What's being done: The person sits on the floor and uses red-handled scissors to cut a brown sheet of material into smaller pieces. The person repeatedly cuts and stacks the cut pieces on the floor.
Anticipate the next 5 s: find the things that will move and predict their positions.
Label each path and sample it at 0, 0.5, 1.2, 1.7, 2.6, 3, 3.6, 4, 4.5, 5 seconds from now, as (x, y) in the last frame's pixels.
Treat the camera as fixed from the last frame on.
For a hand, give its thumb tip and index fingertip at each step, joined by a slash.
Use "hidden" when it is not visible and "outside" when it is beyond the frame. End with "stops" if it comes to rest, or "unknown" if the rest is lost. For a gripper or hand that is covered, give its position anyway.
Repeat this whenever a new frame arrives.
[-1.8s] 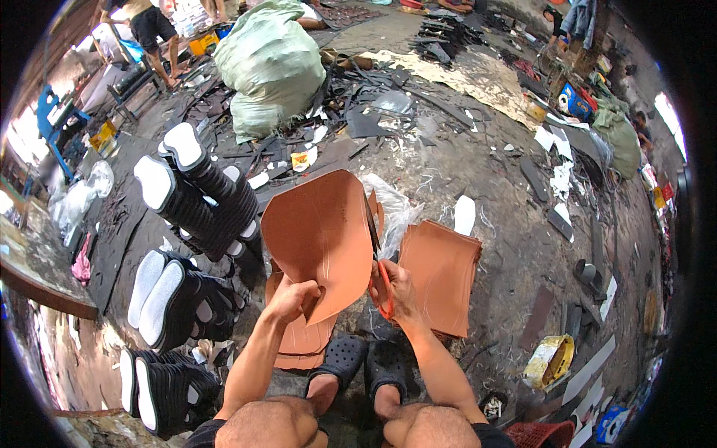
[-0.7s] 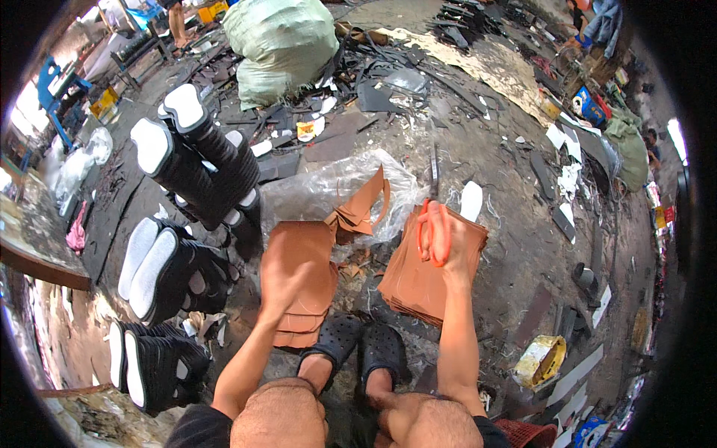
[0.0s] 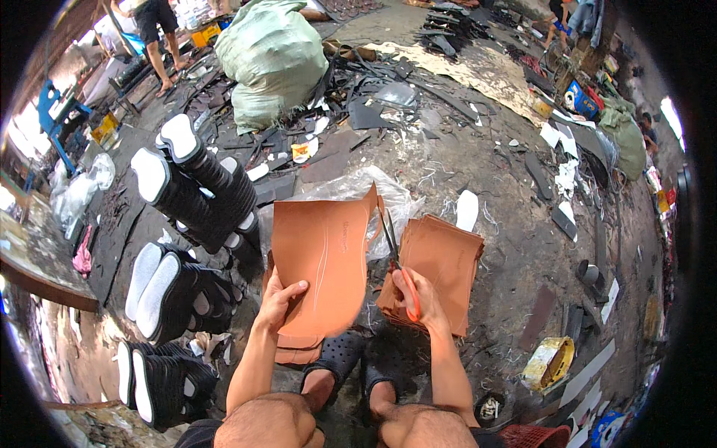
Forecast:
red-handled scissors: (399, 269) (380, 268) (380, 240) (382, 225) (378, 245) (385, 228) (429, 231) (499, 250) (397, 256) (382, 248)
brown sheet: (319, 263) (284, 231) (259, 218) (280, 230) (264, 208) (264, 202) (277, 283) stops
brown sheet: (439, 272) (439, 272) (439, 272) (439, 272) (439, 272) (439, 272) (439, 272) (429, 276) (327, 276) (268, 204)
left hand: (306, 285)/(295, 254) (339, 260)/(335, 242) (300, 249)/(294, 236) (282, 258)/(279, 245) (337, 230)/(328, 209) (311, 234)/(300, 222) (289, 277)/(271, 260) (402, 283)/(387, 257) (303, 283)/(298, 254) (314, 220)/(305, 205)
right hand: (399, 273)/(397, 277) (379, 267)/(374, 283) (373, 244)/(381, 255) (377, 228)/(381, 238) (372, 255)/(368, 258) (376, 231)/(377, 237) (429, 228)/(417, 243) (498, 246)/(481, 257) (392, 264)/(395, 266) (377, 249)/(377, 265)

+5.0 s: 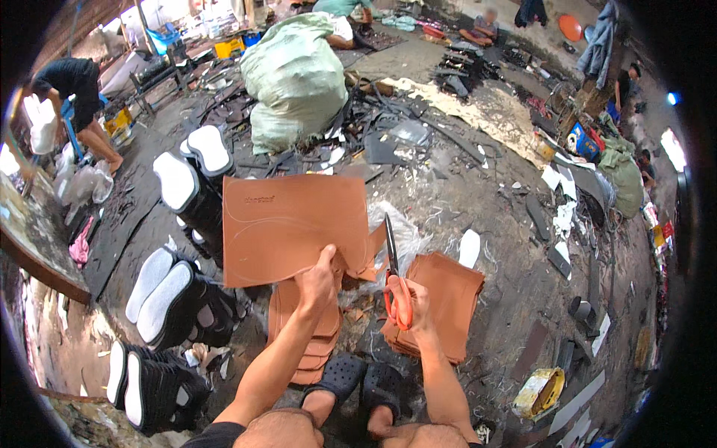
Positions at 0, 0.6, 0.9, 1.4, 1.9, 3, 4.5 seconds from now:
red-handled scissors: (394, 278) (403, 265) (395, 245) (384, 272) (398, 238) (473, 281) (396, 281)
brown sheet: (294, 227) (295, 216) (338, 263) (315, 209) (320, 219) (345, 301) (345, 301)
brown sheet: (444, 302) (444, 302) (444, 302) (444, 302) (444, 302) (420, 303) (350, 230)
left hand: (332, 246)/(324, 232) (293, 246)/(283, 226) (300, 280)/(306, 254) (362, 229)/(348, 214) (323, 257)/(301, 237) (384, 307)/(377, 291) (336, 259)/(318, 239)
right hand: (390, 279)/(387, 293) (397, 267)/(401, 277) (389, 254)/(395, 248) (381, 275)/(378, 284) (396, 243)/(393, 250) (467, 280)/(460, 292) (393, 284)/(390, 290)

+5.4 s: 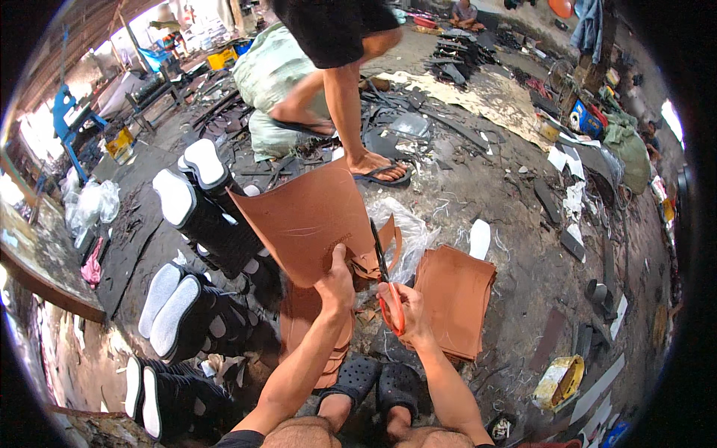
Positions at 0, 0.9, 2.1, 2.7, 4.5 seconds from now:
red-handled scissors: (385, 283) (458, 265) (403, 288) (405, 268) (412, 266)
brown sheet: (307, 224) (329, 308) stops
brown sheet: (453, 298) (453, 298) (323, 224) (304, 236) (320, 243)
left hand: (342, 248)/(331, 239) (378, 297)/(348, 263) (361, 245)/(353, 236) (332, 275)/(327, 265) (350, 284)/(343, 275)
right hand: (381, 285)/(381, 293) (455, 265)/(444, 278) (396, 293)/(396, 300) (399, 274)/(404, 278) (404, 271)/(408, 269)

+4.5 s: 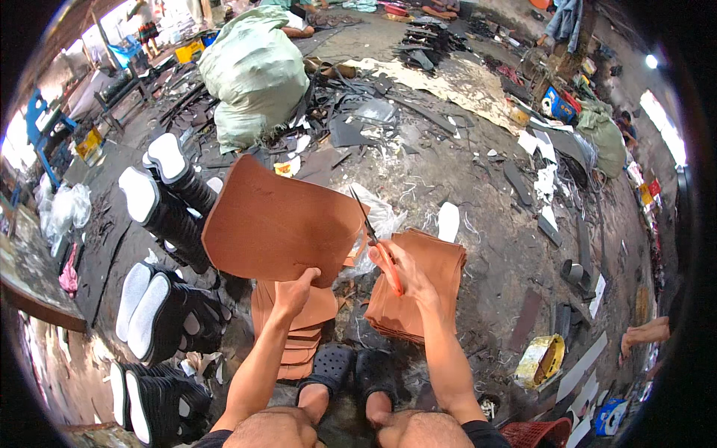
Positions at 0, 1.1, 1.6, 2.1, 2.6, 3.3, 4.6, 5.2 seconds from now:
red-handled scissors: (379, 246) (422, 286) (373, 283) (370, 253) (377, 246) (366, 265) (435, 277) (378, 294)
brown sheet: (282, 226) (301, 297) (301, 297) (301, 297) (301, 297) (301, 297) hidden hidden
brown sheet: (423, 282) (338, 277) (292, 246) (276, 235) (296, 243) (272, 222) (294, 294) (294, 294)
brown sheet: hidden (424, 276) (424, 276) (424, 276) (424, 276) (424, 276) (350, 275) (323, 289)
left hand: (316, 267)/(309, 258) (318, 293)/(309, 266) (332, 283)/(322, 261) (301, 262)/(290, 248) (280, 268)/(268, 229) (309, 244)/(292, 235) (326, 286)/(318, 258) (303, 290)/(302, 252)
right hand: (370, 252)/(374, 250) (421, 289)/(413, 297) (366, 289)/(366, 296) (359, 262)/(363, 251) (373, 257)/(378, 255) (360, 270)/(360, 276) (433, 278)/(427, 286) (375, 295)/(385, 312)

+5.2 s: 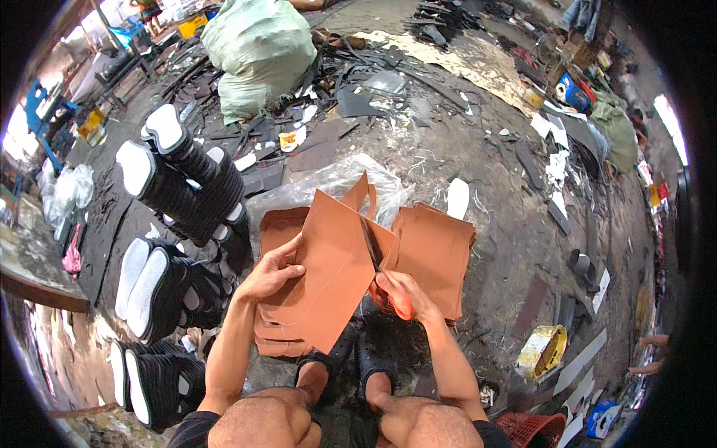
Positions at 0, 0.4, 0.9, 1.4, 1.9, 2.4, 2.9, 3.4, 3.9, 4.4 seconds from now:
red-handled scissors: (381, 274) (369, 244) (381, 229) (361, 260) (357, 246) (367, 229) (365, 238) (355, 263) (346, 256) (344, 235)
brown sheet: (323, 269) (317, 263) (310, 252) (272, 220) (274, 202) (303, 247) (253, 195) (287, 183) (306, 195) (306, 193)
left hand: (303, 269)/(302, 229) (297, 263)/(299, 225) (322, 288)/(315, 254) (302, 247)/(287, 236) (289, 230)/(282, 219) (288, 270)/(286, 248) (306, 212)/(299, 205) (316, 223)/(299, 197) (326, 245)/(314, 215) (329, 251)/(319, 219)
right hand: (378, 276)/(387, 293) (362, 248)/(372, 269) (358, 236)/(367, 240) (354, 270)/(361, 269) (354, 250)/(358, 270) (361, 235)/(367, 232) (361, 244)/(359, 252) (351, 271)/(361, 286) (343, 256)/(346, 277) (336, 235)/(340, 254)

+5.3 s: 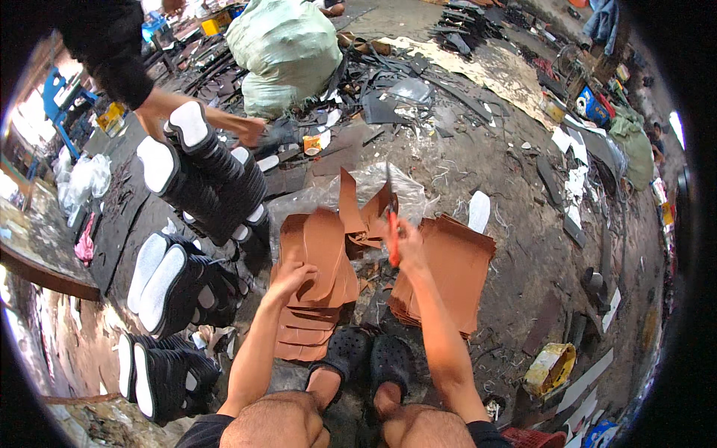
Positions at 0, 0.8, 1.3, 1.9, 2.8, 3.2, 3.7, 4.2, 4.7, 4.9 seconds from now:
red-handled scissors: (392, 220) (375, 302) (474, 292) (386, 263) (395, 230) (387, 245) (391, 237) (395, 251) (463, 253) (481, 269)
brown sheet: (323, 255) (306, 317) (306, 317) (306, 317) (306, 317) (306, 317) (306, 317) (306, 317) hidden hidden
brown sheet: (448, 273) (448, 273) (372, 259) (313, 222) (301, 213) (297, 224) (304, 202) (294, 197) (293, 277) (293, 277)
left hand: (314, 265)/(304, 252) (331, 291)/(311, 262) (345, 272)/(334, 239) (350, 262)/(335, 236) (281, 238)/(267, 202) (282, 241)/(293, 223) (315, 236)/(300, 217) (300, 231)/(288, 216) (370, 275)/(353, 244) (432, 279)/(397, 244)
right hand: (383, 226)/(387, 234) (369, 304)/(383, 297) (471, 294)/(470, 295) (384, 264)/(378, 279) (392, 239)/(392, 250) (380, 254)/(381, 257) (386, 240)/(386, 236) (392, 255)/(395, 269) (456, 256)/(452, 257) (468, 271)/(476, 263)

